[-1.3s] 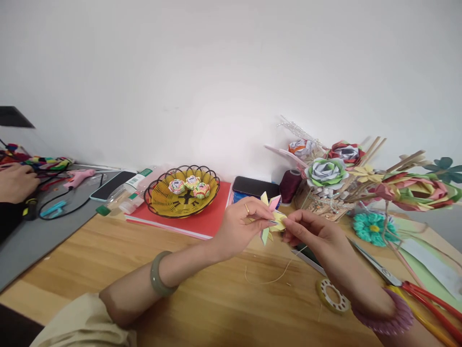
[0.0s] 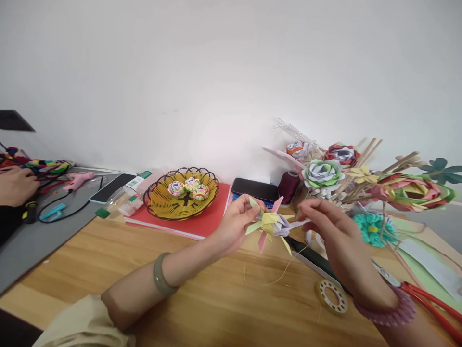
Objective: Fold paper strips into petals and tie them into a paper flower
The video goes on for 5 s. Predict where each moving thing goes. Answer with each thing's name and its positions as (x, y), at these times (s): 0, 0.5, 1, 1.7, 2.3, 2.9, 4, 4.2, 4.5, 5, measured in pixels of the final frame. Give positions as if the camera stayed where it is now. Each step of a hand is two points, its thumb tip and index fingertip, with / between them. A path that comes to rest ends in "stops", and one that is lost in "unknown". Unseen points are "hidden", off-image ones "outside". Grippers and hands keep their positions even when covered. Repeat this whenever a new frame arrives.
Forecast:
pastel paper flower with trailing thread: (273, 225) (279, 239) (283, 237) (281, 235) (279, 236) (285, 245) (281, 248) (281, 249) (282, 253) (288, 268)
left hand: (262, 205)/(255, 207) (274, 225)/(265, 220) (283, 240)/(286, 229) (280, 237)/(285, 233) (280, 239)/(282, 235) (282, 242)/(281, 238) (285, 248)/(280, 242) (286, 249)/(280, 241) (284, 248)/(279, 246) (283, 255)/(275, 246)
right hand: (304, 208)/(301, 214) (282, 224)/(274, 221) (291, 234)/(280, 226) (291, 246)/(280, 240) (288, 245)/(281, 241) (296, 250)/(286, 249) (291, 246)/(286, 253) (291, 246)/(285, 252) (293, 249)/(284, 253) (282, 250)/(290, 253)

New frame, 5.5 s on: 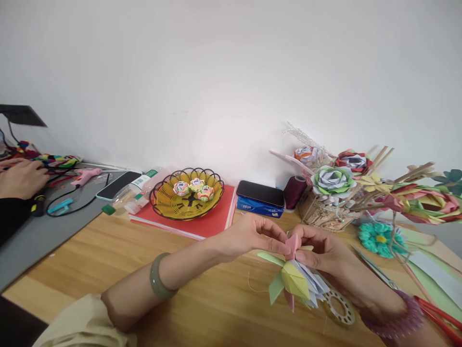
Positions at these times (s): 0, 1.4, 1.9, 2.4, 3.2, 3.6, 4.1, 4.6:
pastel paper flower with trailing thread: (297, 274) (289, 266) (290, 275) (290, 278) (287, 268) (284, 262) (274, 253) (272, 253)
left hand: (294, 255)/(287, 247) (291, 254)/(284, 249) (287, 262)/(283, 252) (287, 264)/(283, 257) (286, 255)/(281, 248) (283, 251)/(279, 243) (276, 246)/(273, 240) (274, 244)/(271, 241)
right hand: (293, 254)/(294, 255) (289, 248)/(289, 246) (286, 257)/(290, 254) (286, 259)/(291, 261) (283, 254)/(285, 251) (280, 248)/(281, 248) (274, 241)/(273, 243) (271, 242)/(274, 244)

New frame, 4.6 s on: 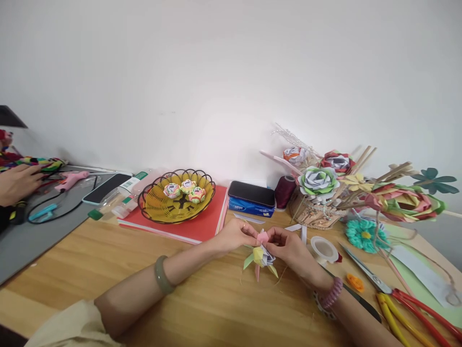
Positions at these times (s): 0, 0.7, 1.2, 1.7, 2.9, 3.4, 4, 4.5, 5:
pastel paper flower with trailing thread: (262, 253) (265, 242) (262, 224) (264, 227) (266, 231) (268, 241) (267, 239) stops
left hand: (263, 244)/(261, 241) (264, 229)/(264, 225) (260, 228)/(263, 229) (262, 226)/(259, 226) (261, 220)/(255, 218) (263, 234)/(257, 230) (268, 232)/(272, 229) (266, 234)/(267, 230) (270, 237)/(264, 234)
right hand: (261, 242)/(264, 244) (274, 239)/(271, 240) (270, 227)/(271, 236) (273, 226)/(275, 236) (296, 216)/(292, 227) (269, 229)/(266, 230) (273, 238)/(271, 230) (273, 237)/(273, 232) (274, 237)/(272, 234)

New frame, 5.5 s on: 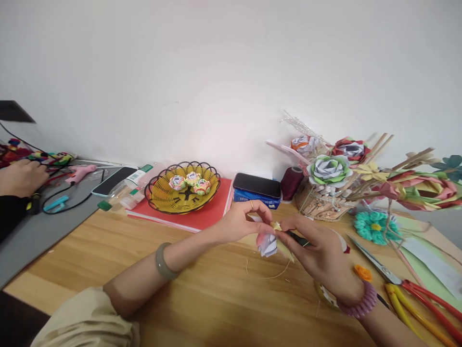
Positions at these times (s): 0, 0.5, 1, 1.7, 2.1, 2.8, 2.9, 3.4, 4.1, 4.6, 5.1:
pastel paper flower with trailing thread: (269, 240) (272, 249) (272, 247) (271, 250) (270, 252) (268, 249) (268, 248) (268, 244) (267, 247) (267, 247) (267, 243)
left hand: (278, 230)/(269, 223) (277, 235)/(268, 227) (274, 233)/(272, 227) (271, 238)/(271, 231) (272, 238)/(269, 233) (271, 237)/(267, 231) (271, 236)/(267, 230) (269, 230)/(267, 225) (273, 234)/(268, 230) (267, 237)/(267, 236) (269, 232)/(264, 233)
right hand: (278, 232)/(280, 234) (273, 234)/(278, 238) (273, 231)/(274, 236) (272, 234)/(273, 237) (271, 236)/(271, 238) (271, 234)/(271, 238) (271, 234)/(270, 238) (271, 232)/(268, 233) (270, 239)/(269, 245) (271, 239)/(271, 245) (271, 235)/(270, 243)

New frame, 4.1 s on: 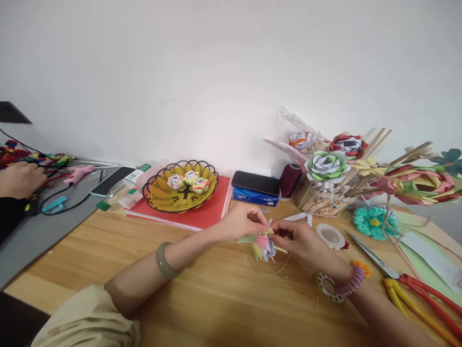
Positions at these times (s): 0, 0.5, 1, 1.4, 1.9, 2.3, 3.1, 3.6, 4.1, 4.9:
pastel paper flower with trailing thread: (265, 244) (266, 243) (266, 240) (265, 239) (267, 208) (268, 208) (272, 215) (278, 221) stops
left hand: (271, 230)/(266, 227) (266, 233)/(266, 232) (267, 229)/(262, 229) (263, 227)/(266, 226) (262, 211)/(265, 217) (263, 215)/(265, 218) (264, 217)/(261, 217) (261, 218)/(255, 220) (263, 217)/(260, 220) (270, 223)/(273, 222)
right hand: (268, 236)/(267, 241) (269, 236)/(269, 242) (269, 232)/(269, 239) (271, 232)/(267, 235) (280, 217)/(277, 217) (275, 218)/(277, 225) (283, 215)/(285, 224) (299, 207)/(294, 208) (277, 226)/(270, 210) (280, 227)/(277, 222)

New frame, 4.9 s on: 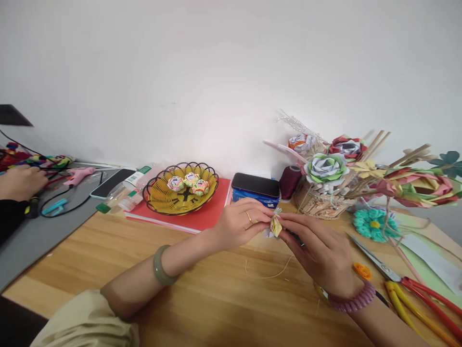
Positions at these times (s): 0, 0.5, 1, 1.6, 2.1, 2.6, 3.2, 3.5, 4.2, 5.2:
pastel paper flower with trailing thread: (275, 225) (276, 228) (277, 232) (267, 245) (268, 244) (268, 244) (268, 242) (268, 242) (264, 244) (266, 222)
left hand: (270, 226)/(273, 225) (268, 230)/(274, 228) (269, 233)/(275, 231) (268, 235)/(262, 230) (268, 235)/(264, 232) (268, 234)/(266, 232) (265, 234)/(266, 231) (266, 234)/(265, 231) (262, 236)/(261, 233) (264, 221)/(266, 221)
right hand: (280, 230)/(277, 225) (285, 238)/(277, 232) (284, 236)/(279, 235) (268, 235)/(269, 237) (269, 234)/(267, 236) (269, 236)/(268, 237) (268, 236)/(268, 236) (267, 236)/(269, 235) (264, 237)/(267, 237) (275, 225)/(275, 234)

